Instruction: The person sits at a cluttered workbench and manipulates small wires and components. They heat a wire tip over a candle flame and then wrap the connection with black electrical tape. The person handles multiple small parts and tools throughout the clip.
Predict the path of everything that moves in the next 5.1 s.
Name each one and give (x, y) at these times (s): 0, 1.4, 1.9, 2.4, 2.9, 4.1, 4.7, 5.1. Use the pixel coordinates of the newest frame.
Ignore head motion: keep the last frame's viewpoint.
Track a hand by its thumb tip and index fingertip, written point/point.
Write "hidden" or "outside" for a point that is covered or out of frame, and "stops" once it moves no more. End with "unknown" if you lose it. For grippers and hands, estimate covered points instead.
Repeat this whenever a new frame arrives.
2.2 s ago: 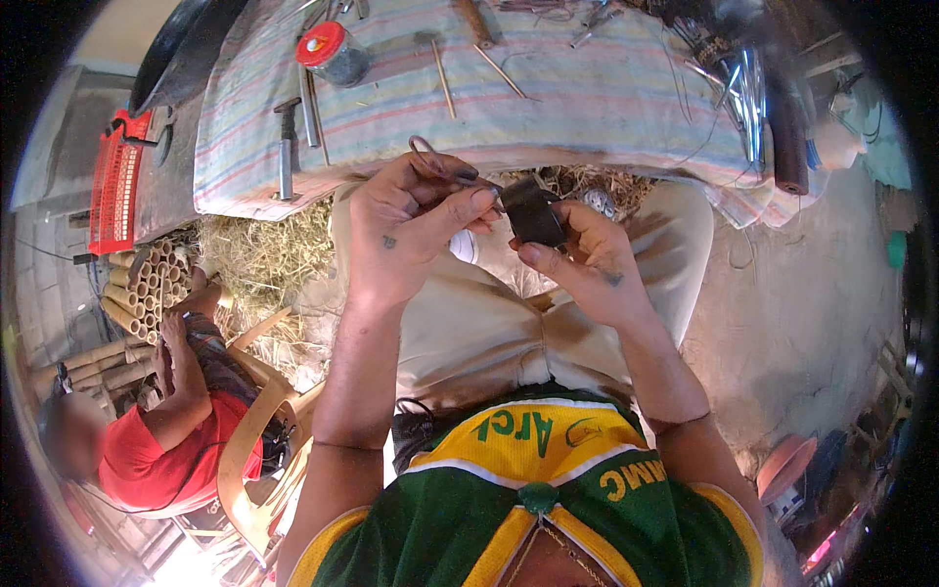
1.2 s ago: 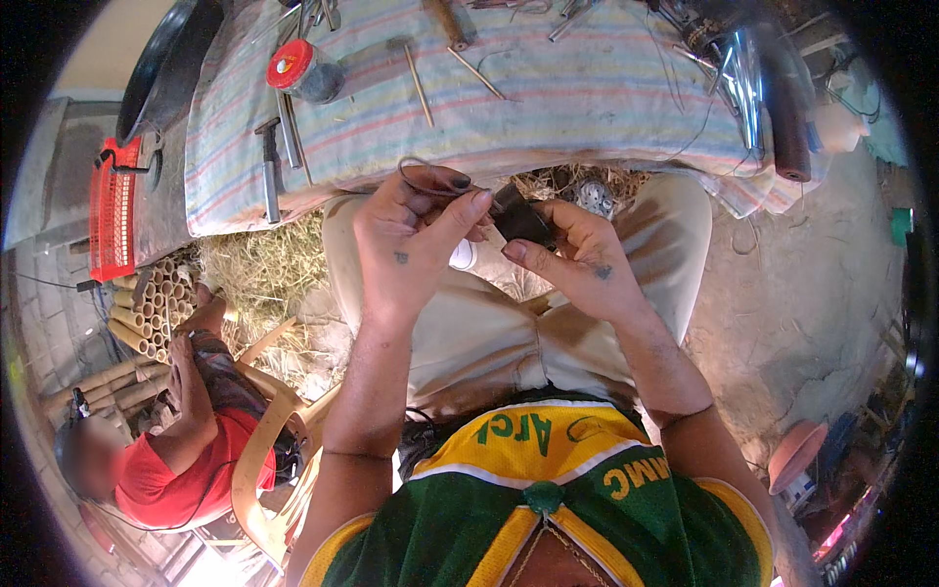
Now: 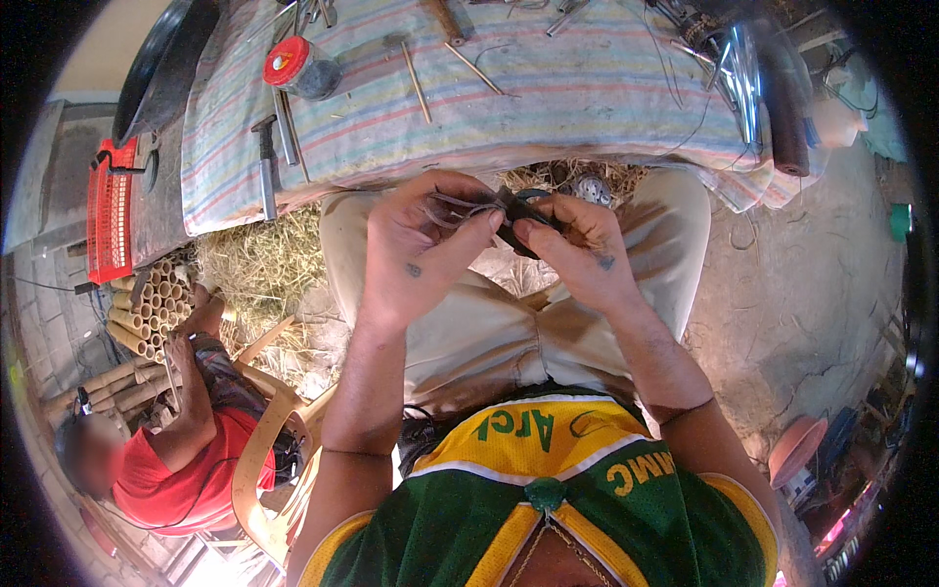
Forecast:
thin brown wire loop: (461, 205) (459, 267) (491, 230) hidden hidden hidden hidden hidden
left hand: (492, 216)/(485, 193) (486, 281)/(471, 191) (483, 240)/(485, 227) (488, 250)/(486, 233) (478, 255)/(474, 233) (465, 255)/(471, 241) (465, 264)/(463, 257) (462, 268)/(470, 254)
right hand: (527, 232)/(514, 216) (518, 255)/(516, 227) (519, 262)/(519, 239) (514, 261)/(523, 240) (503, 264)/(510, 242) (498, 271)/(500, 247) (496, 279)/(494, 250) (494, 284)/(491, 258)

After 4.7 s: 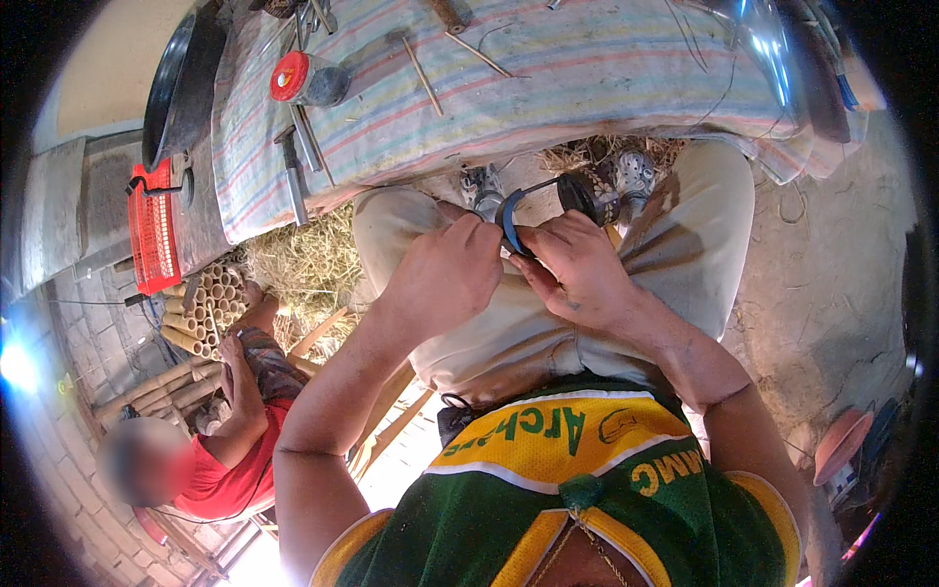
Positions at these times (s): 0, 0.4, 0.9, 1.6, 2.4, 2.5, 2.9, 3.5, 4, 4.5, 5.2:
left hand: (491, 255)/(489, 249) (491, 258)/(498, 243) (498, 256)/(493, 241) (500, 259)/(493, 264) (493, 262)/(493, 240) (496, 259)/(496, 243) (497, 254)/(494, 245) (503, 250)/(497, 249) (502, 253)/(498, 245) (503, 252)/(495, 255) (508, 247)/(506, 237)

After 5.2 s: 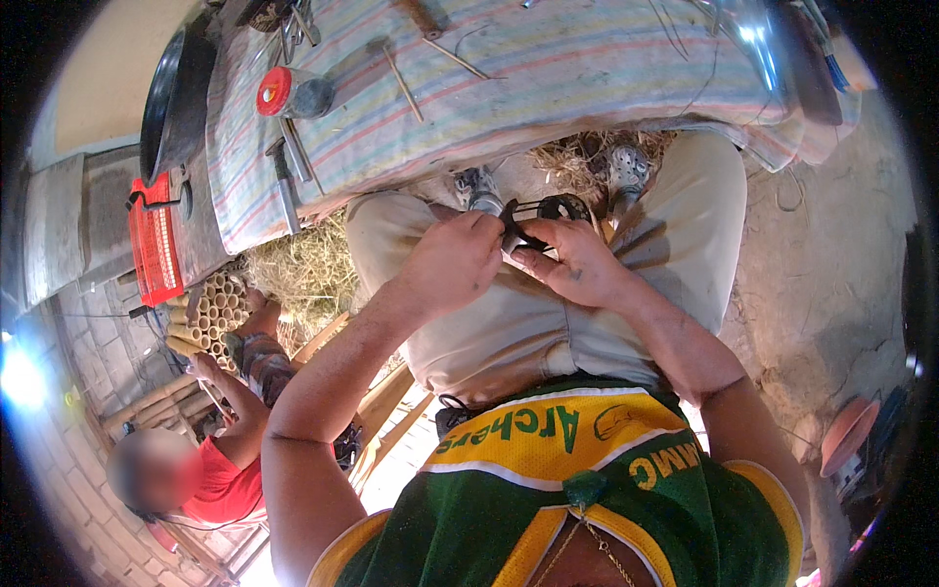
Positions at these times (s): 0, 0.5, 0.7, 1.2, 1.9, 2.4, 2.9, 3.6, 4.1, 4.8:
dark bamboo ornament with arched top and flower pattern: (534, 220) (533, 216) (527, 215) (530, 218) (537, 230) (535, 222) (530, 220) (529, 190) (543, 185) (531, 127)
thin brown wire loop: hidden hidden (488, 230) hidden hidden (493, 202) (486, 122) (481, 63) (489, 53) (454, 23)
left hand: (495, 248)/(493, 238) (493, 247)/(494, 226) (492, 242)/(488, 214) (493, 249)/(489, 233) (488, 259)/(496, 239) (498, 218)/(496, 191) (469, 102)/(475, 90) (480, 122)/(488, 109) (476, 106)/(496, 98) (406, 46)/outside
right hand: (518, 258)/(514, 239) (519, 255)/(516, 235) (523, 249)/(521, 231) (522, 245)/(518, 230) (524, 248)/(520, 239) (549, 232)/(537, 221) (560, 169)/(536, 174) (563, 92)/(526, 115) (584, 85)/(548, 101) (539, 161)/(529, 125)

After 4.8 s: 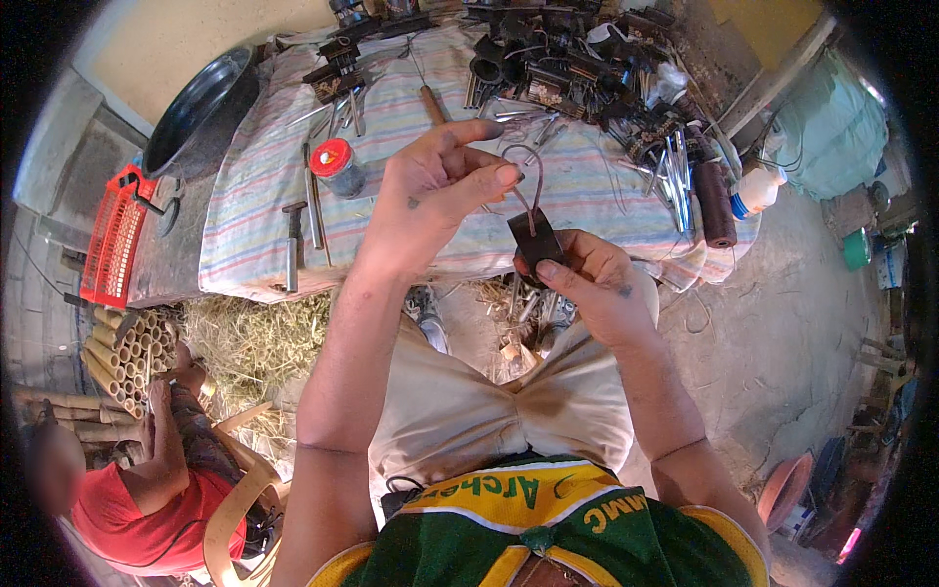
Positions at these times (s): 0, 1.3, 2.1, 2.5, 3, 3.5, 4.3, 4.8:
dark bamboo ornament with arched top and flower pattern: (537, 245) (546, 253) (546, 248) (553, 248) (547, 262) (549, 268) (597, 186) (582, 181)
thin brown wire loop: (525, 170) (537, 227) (520, 233) (510, 260) (519, 289) (526, 296) (554, 213) (543, 210)
left hand: (506, 174)/(492, 137) (526, 212)/(524, 199) (509, 216)/(505, 199) (521, 268)/(522, 231) (522, 266)/(530, 251) (516, 275)/(532, 256) (474, 320)/(471, 305) (423, 275)/(418, 262)
right hand: (542, 265)/(532, 245) (547, 272)/(540, 259) (536, 279)/(535, 263) (538, 280)/(541, 267) (539, 286)/(537, 271) (543, 290)/(539, 275) (577, 212)/(584, 198) (564, 202)/(572, 182)

